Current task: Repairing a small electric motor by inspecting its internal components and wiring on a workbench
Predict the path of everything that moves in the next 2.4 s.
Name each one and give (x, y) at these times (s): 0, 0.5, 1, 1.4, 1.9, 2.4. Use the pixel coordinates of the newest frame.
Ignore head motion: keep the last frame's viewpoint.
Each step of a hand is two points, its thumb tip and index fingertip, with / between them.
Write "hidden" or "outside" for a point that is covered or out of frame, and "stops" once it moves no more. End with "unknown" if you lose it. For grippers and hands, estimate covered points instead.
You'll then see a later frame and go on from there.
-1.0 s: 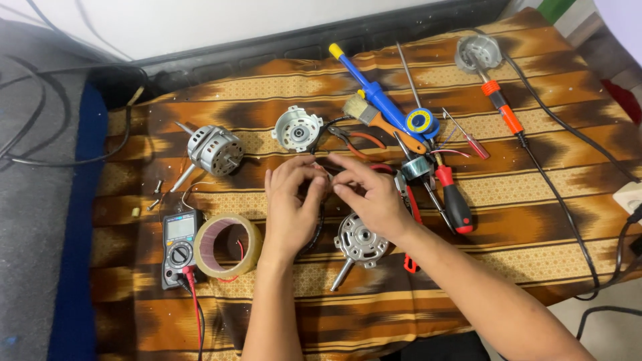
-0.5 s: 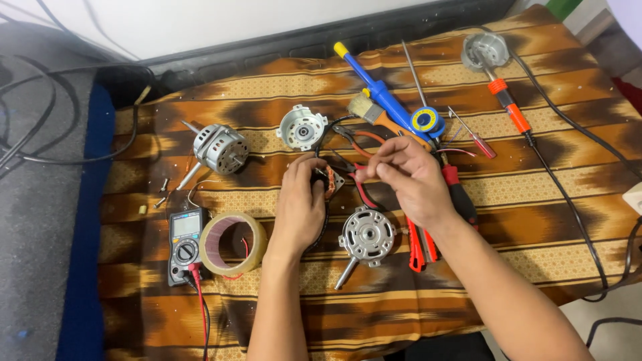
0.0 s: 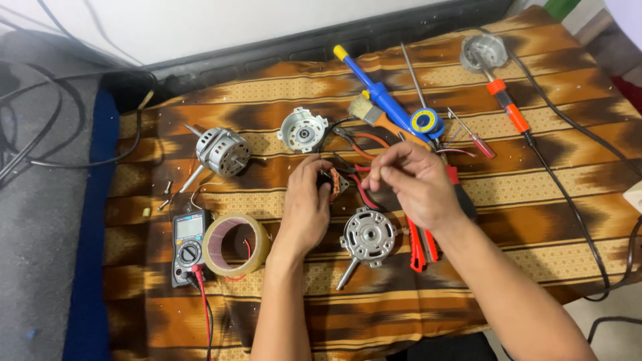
left hand: (327, 188)/(330, 166) (338, 187)/(336, 166) (354, 183)/(354, 170) (343, 180)/(338, 182) (311, 173)/(306, 175) (321, 181)/(321, 178)
right hand: (378, 171)/(380, 162) (387, 150)/(394, 134) (356, 184)/(356, 158) (347, 188)/(342, 176) (366, 176)/(363, 177) (365, 183)/(365, 182)

